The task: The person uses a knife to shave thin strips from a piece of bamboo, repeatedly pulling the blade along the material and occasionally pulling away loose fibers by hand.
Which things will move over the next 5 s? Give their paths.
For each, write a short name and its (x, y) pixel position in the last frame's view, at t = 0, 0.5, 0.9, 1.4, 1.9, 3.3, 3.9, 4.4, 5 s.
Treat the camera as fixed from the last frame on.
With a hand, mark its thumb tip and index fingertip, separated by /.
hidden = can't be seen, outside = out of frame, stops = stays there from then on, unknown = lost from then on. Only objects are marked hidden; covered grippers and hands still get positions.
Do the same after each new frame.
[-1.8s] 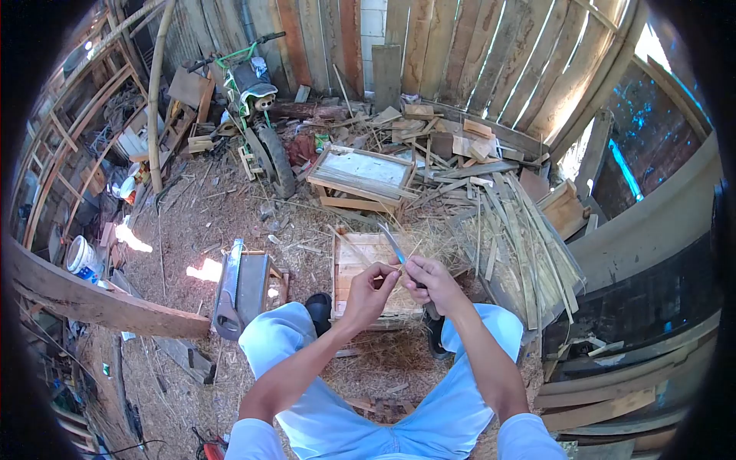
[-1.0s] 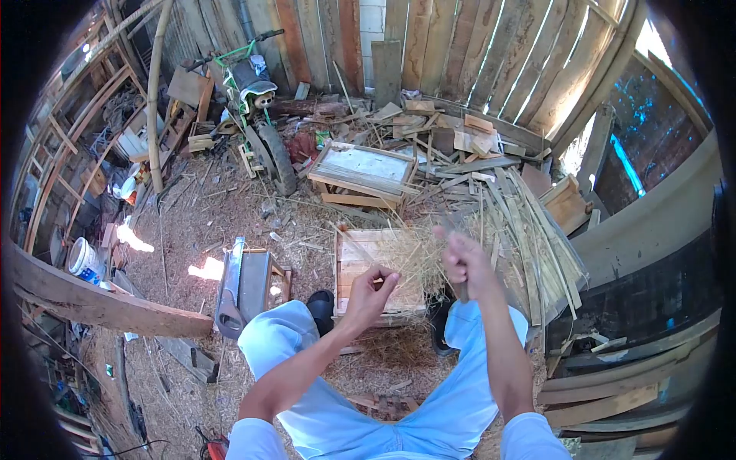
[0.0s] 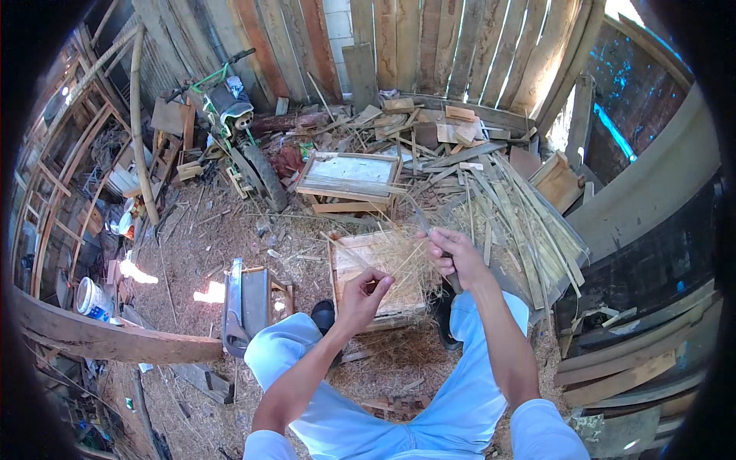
knife with dark handle: (434, 237) (403, 263) (404, 265) (426, 246) (397, 263) (480, 222) (430, 241) (397, 264) (415, 254)
left hand: (392, 276)/(391, 279) (389, 274)/(389, 275) (390, 277)/(389, 279) (394, 277)/(393, 279) (384, 274)/(381, 276) (373, 275)/(370, 276) (385, 277)/(382, 275) (382, 273)/(380, 275) (377, 271)/(377, 275)
right hand: (434, 233)/(419, 233) (406, 254)/(394, 262) (407, 260)/(391, 267) (430, 240)/(416, 247) (401, 259)/(389, 260) (484, 202)/(470, 199) (432, 233)/(418, 237) (401, 259)/(388, 260) (421, 252)/(406, 253)

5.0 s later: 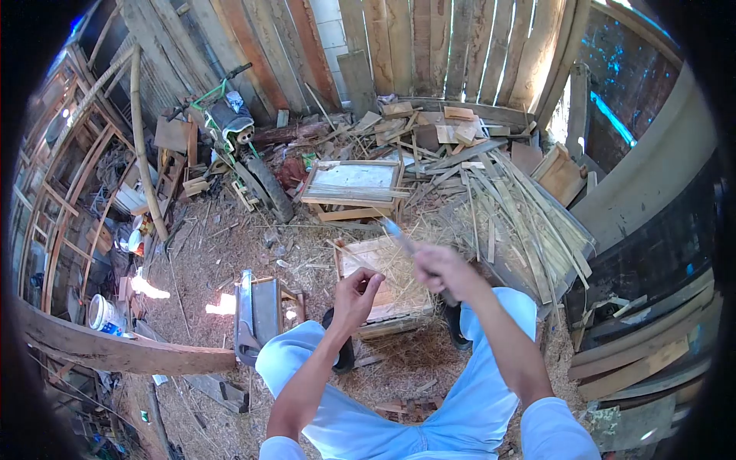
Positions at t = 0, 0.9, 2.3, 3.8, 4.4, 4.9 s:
knife with dark handle: (415, 255) (401, 262) (406, 259) (432, 233) (406, 250) (484, 201)
left hand: (380, 275)/(381, 278) (383, 277)/(381, 281) (374, 273)/(379, 279) (390, 280)/(394, 291) (384, 280)/(389, 287) (378, 284)/(382, 293)
right hand: (421, 253)/(407, 255) (404, 260)/(392, 263) (409, 255)/(397, 252) (439, 229)/(427, 237) (410, 247)/(395, 247) (483, 197)/(472, 197)

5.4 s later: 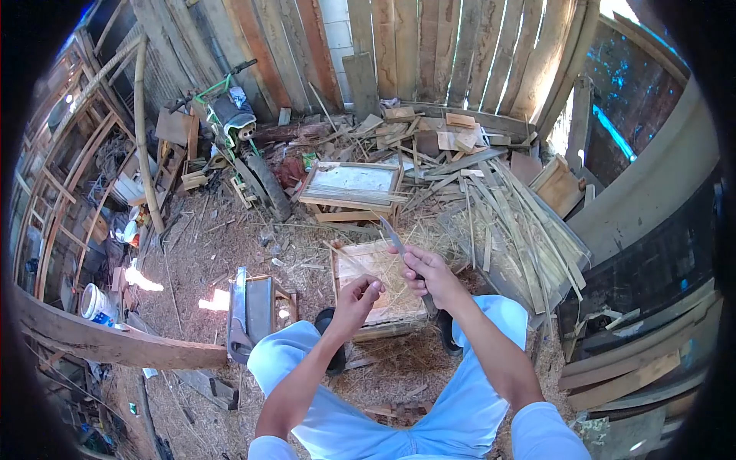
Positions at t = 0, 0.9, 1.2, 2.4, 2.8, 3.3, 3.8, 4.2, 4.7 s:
knife with dark handle: (407, 260) (396, 273) (452, 251) (406, 266) (428, 251) (434, 253) (410, 263) (457, 252) (470, 244)
left hand: (379, 280)/(384, 289) (383, 285)/(388, 293) (386, 294)/(389, 301) (380, 286)/(385, 295) (384, 288)/(386, 300) (373, 282)/(375, 293) (385, 287)/(387, 299) (372, 288)/(375, 298) (377, 295)/(378, 304)
right hand: (407, 254)/(393, 248) (398, 266)/(384, 270) (453, 221)/(442, 226) (410, 265)/(397, 264) (430, 242)/(420, 251) (436, 244)/(419, 240) (422, 253)/(410, 263) (458, 233)/(442, 227) (473, 214)/(461, 220)

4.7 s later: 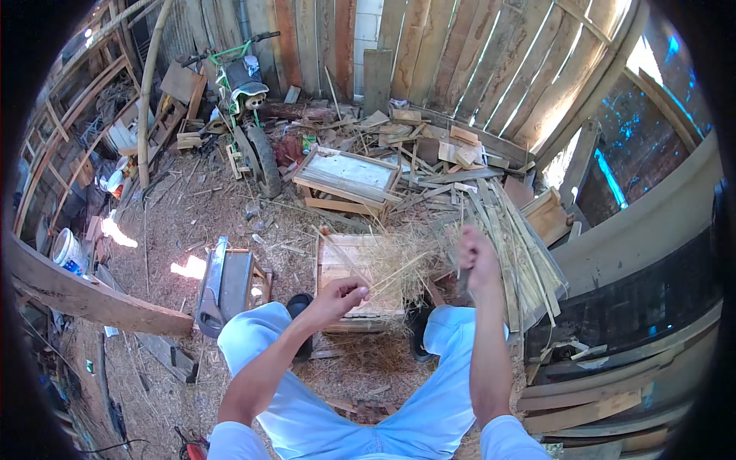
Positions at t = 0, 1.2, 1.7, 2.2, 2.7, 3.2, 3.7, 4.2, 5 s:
knife with dark handle: (465, 253) (393, 265) (431, 263) (453, 250) (402, 261) (482, 243) (393, 265) (425, 263) (420, 250)
thin bamboo strip: (396, 273) (399, 260) (390, 257) (390, 259) (398, 258) (382, 254) (406, 259) (388, 258) (390, 249)
left hand: (369, 287)/(368, 296) (369, 279)/(367, 280) (361, 275)/(360, 273) (360, 279)/(358, 278) (367, 277)/(366, 278) (356, 274)/(353, 277) (377, 278)/(374, 285) (365, 278)/(365, 287) (374, 270)/(377, 279)
right hand: (474, 225)/(460, 229) (394, 263)/(382, 259) (432, 249)/(420, 246) (458, 230)/(448, 225) (405, 252)/(392, 256) (491, 226)/(483, 220) (399, 260)/(385, 266) (427, 252)/(411, 248) (413, 248)/(407, 248)

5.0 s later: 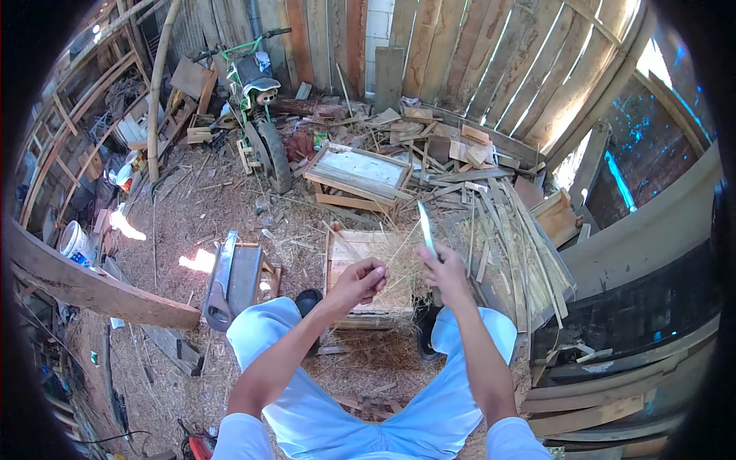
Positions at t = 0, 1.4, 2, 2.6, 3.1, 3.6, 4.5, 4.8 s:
knife with dark handle: (431, 247) (463, 236) (403, 257) (388, 267) (397, 258) (402, 255) (420, 250) (435, 240)
thin bamboo strip: (401, 245) (380, 232) (345, 222) (320, 200) (345, 216) (421, 242) (419, 246) (414, 242)
left hand: (385, 266)/(388, 275) (307, 210)/(309, 213) (362, 236)/(358, 225) (334, 217)/(331, 206) (349, 227)/(348, 220) (386, 264)/(387, 259) (382, 263)/(382, 260) (379, 261)/(379, 258)
right hand: (424, 244)/(418, 245) (449, 235)/(446, 237) (392, 266)/(393, 269) (380, 274)/(379, 285) (390, 262)/(386, 259) (410, 252)/(397, 245) (426, 251)/(412, 247) (438, 237)/(423, 227)

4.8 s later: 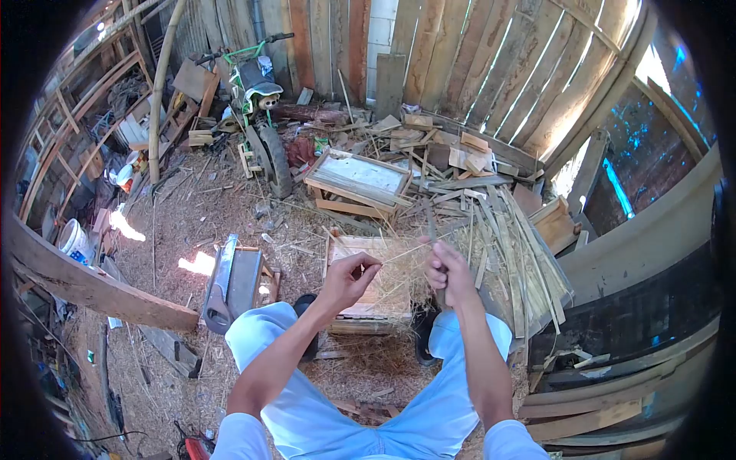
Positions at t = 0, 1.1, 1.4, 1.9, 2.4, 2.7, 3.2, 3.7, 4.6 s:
knife with dark handle: (435, 246) (400, 268) (437, 246) (430, 251) (474, 250) (421, 253) (426, 256) (443, 253) (457, 253)
thin bamboo strip: (414, 248) (427, 262) (414, 258) (423, 255) (400, 250) (416, 251) (412, 248) (413, 256) (407, 252)
left hand: (379, 267)/(379, 263) (388, 277)/(387, 274) (381, 272)/(379, 269) (388, 274)/(387, 271) (364, 266)/(362, 265) (380, 269)/(379, 266) (379, 265)/(375, 266) (380, 270)/(377, 271) (370, 269)/(368, 269)
right hand: (438, 243)/(423, 234) (410, 260)/(393, 263) (441, 243)/(422, 245) (435, 248)/(420, 250) (481, 240)/(469, 234) (423, 254)/(411, 251) (436, 253)/(425, 247) (447, 245)/(432, 240) (461, 242)/(447, 236)

